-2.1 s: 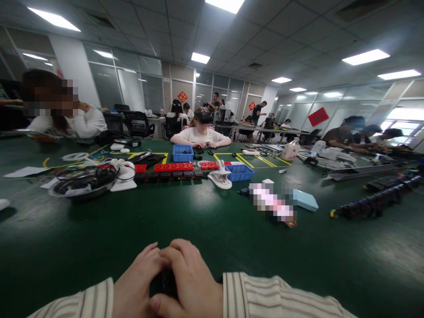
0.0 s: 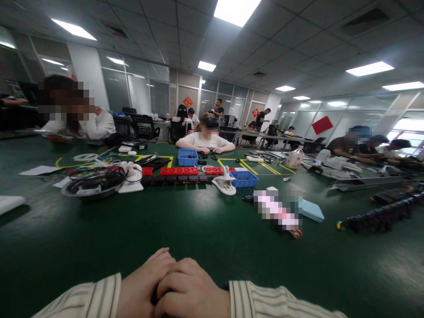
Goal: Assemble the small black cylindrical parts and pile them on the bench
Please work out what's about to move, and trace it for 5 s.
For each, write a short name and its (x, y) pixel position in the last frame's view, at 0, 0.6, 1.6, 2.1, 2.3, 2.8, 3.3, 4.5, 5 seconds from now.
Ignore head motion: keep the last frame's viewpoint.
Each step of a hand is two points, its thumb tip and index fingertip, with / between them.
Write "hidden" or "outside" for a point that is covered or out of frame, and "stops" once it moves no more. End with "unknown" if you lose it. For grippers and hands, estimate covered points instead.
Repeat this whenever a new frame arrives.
black cylindrical part: (169, 299) (167, 300) (159, 297) (167, 304) (165, 301) (165, 310) (163, 302) hidden (162, 306)
black cylindrical ring: (175, 295) (174, 297) (173, 299) (173, 300) (174, 300) (173, 310) (173, 306) hidden (172, 308)
right hand: outside/(156, 314) outside/(165, 287) outside/(159, 308) outside/(162, 287) outside/(168, 291) outside/(155, 301) outside/(162, 304) outside outside/(161, 301)

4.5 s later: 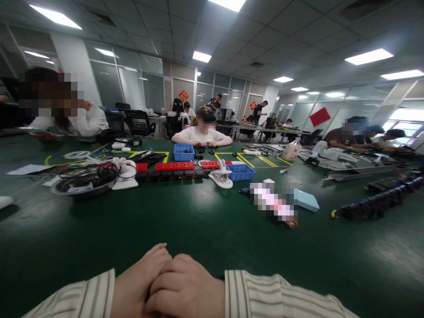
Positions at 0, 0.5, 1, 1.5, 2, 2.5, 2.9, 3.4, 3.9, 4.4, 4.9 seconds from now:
right hand: outside/(146, 309) outside/(156, 293) outside/(150, 288) outside/(150, 314) outside/(158, 286) outside/(147, 302) outside/(157, 287) outside/(146, 305) outside/(154, 297) outside/(152, 283) (156, 316)/(153, 304)

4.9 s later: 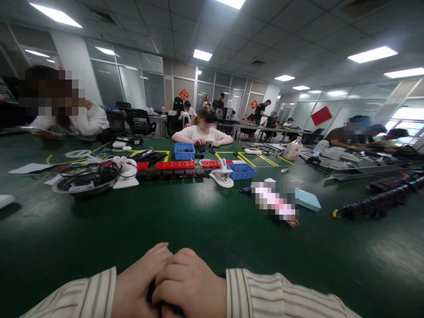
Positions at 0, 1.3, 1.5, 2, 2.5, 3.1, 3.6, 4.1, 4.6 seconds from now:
black cylindrical part: (155, 296) (161, 295) (162, 295) (151, 288) (161, 293) (151, 290) (162, 294) (153, 291) (161, 295)
left hand: (159, 315)/(175, 287) outside/(179, 280) outside/(184, 271) outside/(171, 288) outside/(186, 264) (162, 317)/(172, 287) outside/(180, 280) outside/(173, 289) outside/(181, 281)
right hand: (157, 315)/(154, 303) outside/(144, 303) outside/(156, 279) outside/(154, 316) outside/(156, 278) outside outside/(161, 279) outside/(155, 316) outside/(162, 281)

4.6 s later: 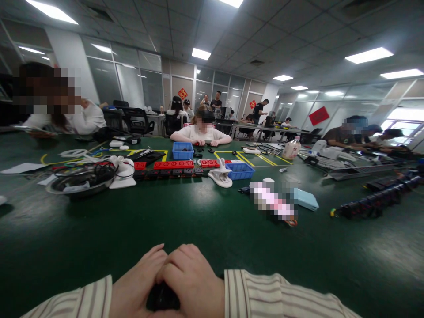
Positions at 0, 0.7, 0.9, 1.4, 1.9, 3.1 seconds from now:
black cylindrical part: (159, 298) (156, 307) (160, 299) (169, 280) (116, 290) hidden
black cylindrical ring: (166, 294) (166, 309) (168, 295) (184, 242) (183, 246) (180, 250)
left hand: outside/(179, 283) outside/(182, 281) outside/(180, 281) (167, 304)/(180, 274) (117, 303)/(128, 271) (102, 228)/(96, 216)
right hand: outside/(160, 283) outside/(143, 297) outside/(163, 279) (181, 248)/(174, 233) (181, 252)/(178, 240) (179, 259)/(171, 243)

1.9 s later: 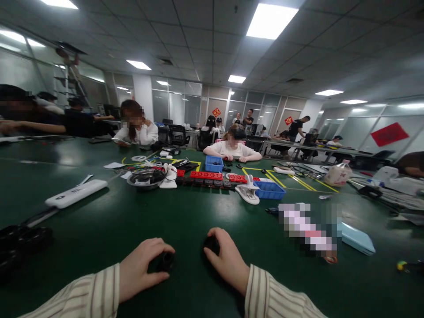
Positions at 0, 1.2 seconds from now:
left hand: (164, 271)/(172, 251) (161, 213)/(157, 205)

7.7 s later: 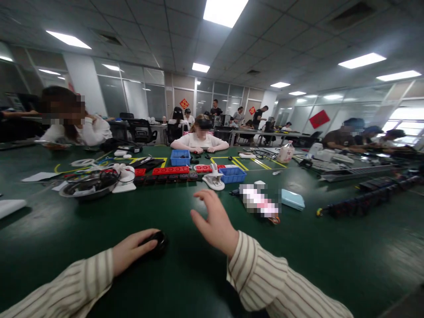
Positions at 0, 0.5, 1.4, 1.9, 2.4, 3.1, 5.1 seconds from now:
black cylindrical ring: (157, 242) (185, 217) (186, 219) (186, 219) (186, 219) (186, 219) hidden
smartphone with lit screen: (258, 203) (258, 203) (255, 198) (252, 208) (258, 215) (256, 216) (264, 209)
left hand: (156, 239)/(161, 238) (187, 213)/(188, 216) (175, 205)/(176, 195) (213, 226)/(220, 228) (246, 204)/(264, 206) (244, 203)/(264, 205) (155, 257)/(155, 227)
right hand: (195, 211)/(193, 197) (281, 193)/(289, 189) (256, 210)/(267, 192) (258, 225)/(269, 199) (257, 233)/(277, 207) (255, 235)/(271, 208) (169, 224)/(178, 212)

